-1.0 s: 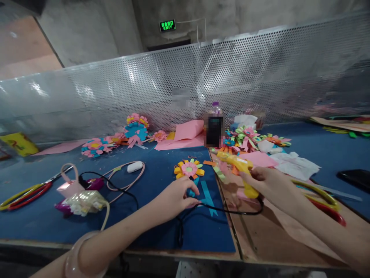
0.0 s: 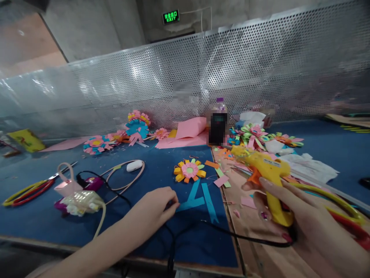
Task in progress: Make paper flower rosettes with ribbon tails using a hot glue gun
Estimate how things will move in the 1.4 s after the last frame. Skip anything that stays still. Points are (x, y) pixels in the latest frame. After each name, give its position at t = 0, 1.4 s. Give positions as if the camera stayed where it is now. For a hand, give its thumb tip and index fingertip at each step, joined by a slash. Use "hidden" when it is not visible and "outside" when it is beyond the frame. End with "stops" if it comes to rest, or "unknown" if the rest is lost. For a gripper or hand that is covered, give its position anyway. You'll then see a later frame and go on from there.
yellow hot glue gun: (266, 171) (303, 158)
blue and pink paper ribbon strip: (191, 204) (241, 181)
left hand: (178, 204)/(176, 210) (230, 180)/(231, 181)
right hand: (260, 181)/(259, 197) (285, 168)/(286, 185)

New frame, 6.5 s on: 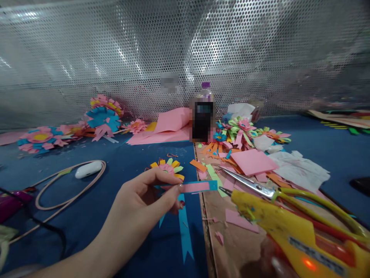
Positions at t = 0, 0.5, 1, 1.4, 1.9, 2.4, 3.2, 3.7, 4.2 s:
yellow hot glue gun: hidden (267, 222) (242, 216) (239, 219) stops
blue and pink paper ribbon strip: (190, 187) (162, 151) (166, 155) (168, 158) (148, 140) (133, 143) (166, 177) (165, 180) (168, 183)
paper rosette with yellow petals and pink center: (166, 169) (166, 169) (166, 169) (166, 169) (166, 169) (164, 178) (177, 122) (168, 139) (171, 146)
left hand: (184, 186)/(180, 185) (153, 156)/(149, 153) (157, 159)/(156, 156) (158, 163)/(157, 161) (145, 151)/(143, 150) (138, 146)/(137, 146) (171, 173)/(171, 176) (172, 173)/(168, 171) (175, 176)/(170, 174)

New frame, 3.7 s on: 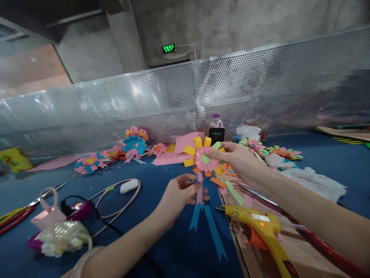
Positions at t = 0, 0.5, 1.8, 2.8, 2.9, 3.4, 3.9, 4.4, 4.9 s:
left hand: (205, 182)/(199, 182) (208, 184)/(202, 184) (208, 186)/(204, 184) (202, 176)/(200, 170) (201, 175)/(199, 170) (209, 185)/(203, 170) (207, 185)/(199, 175) (208, 185)/(200, 174) (207, 183)/(201, 173)
right hand: (206, 151)/(213, 154) (206, 156)/(213, 158) stops

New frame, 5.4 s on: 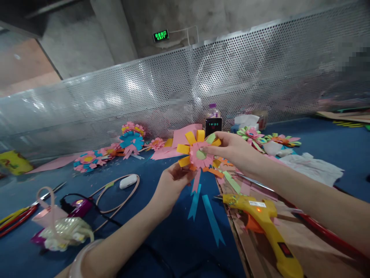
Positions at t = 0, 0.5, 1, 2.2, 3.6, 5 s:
blue and pink paper ribbon strip: (197, 179) (197, 179) (194, 153) (206, 156) (208, 159) (219, 166)
paper rosette with yellow petals and pink center: (201, 154) (200, 152) (199, 150) (208, 188) (205, 192) (207, 203)
left hand: (199, 172)/(196, 165) (193, 177)/(194, 165) (177, 157)/(192, 161) (207, 181)/(206, 176) (208, 184)/(199, 182) (205, 195)/(201, 189)
right hand: (201, 148)/(206, 147) (202, 147)/(206, 147) (207, 153)/(204, 151) (204, 163)/(208, 165) (208, 180)/(208, 181) (208, 196)/(207, 197)

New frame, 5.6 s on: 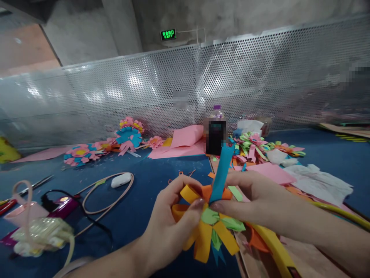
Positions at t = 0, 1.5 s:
blue and pink paper ribbon strip: (222, 173) (260, 223)
paper rosette with yellow petals and pink center: (210, 216) (250, 263)
left hand: (204, 197)/(203, 197) (202, 187)/(213, 213)
right hand: (210, 204)/(208, 204) outside

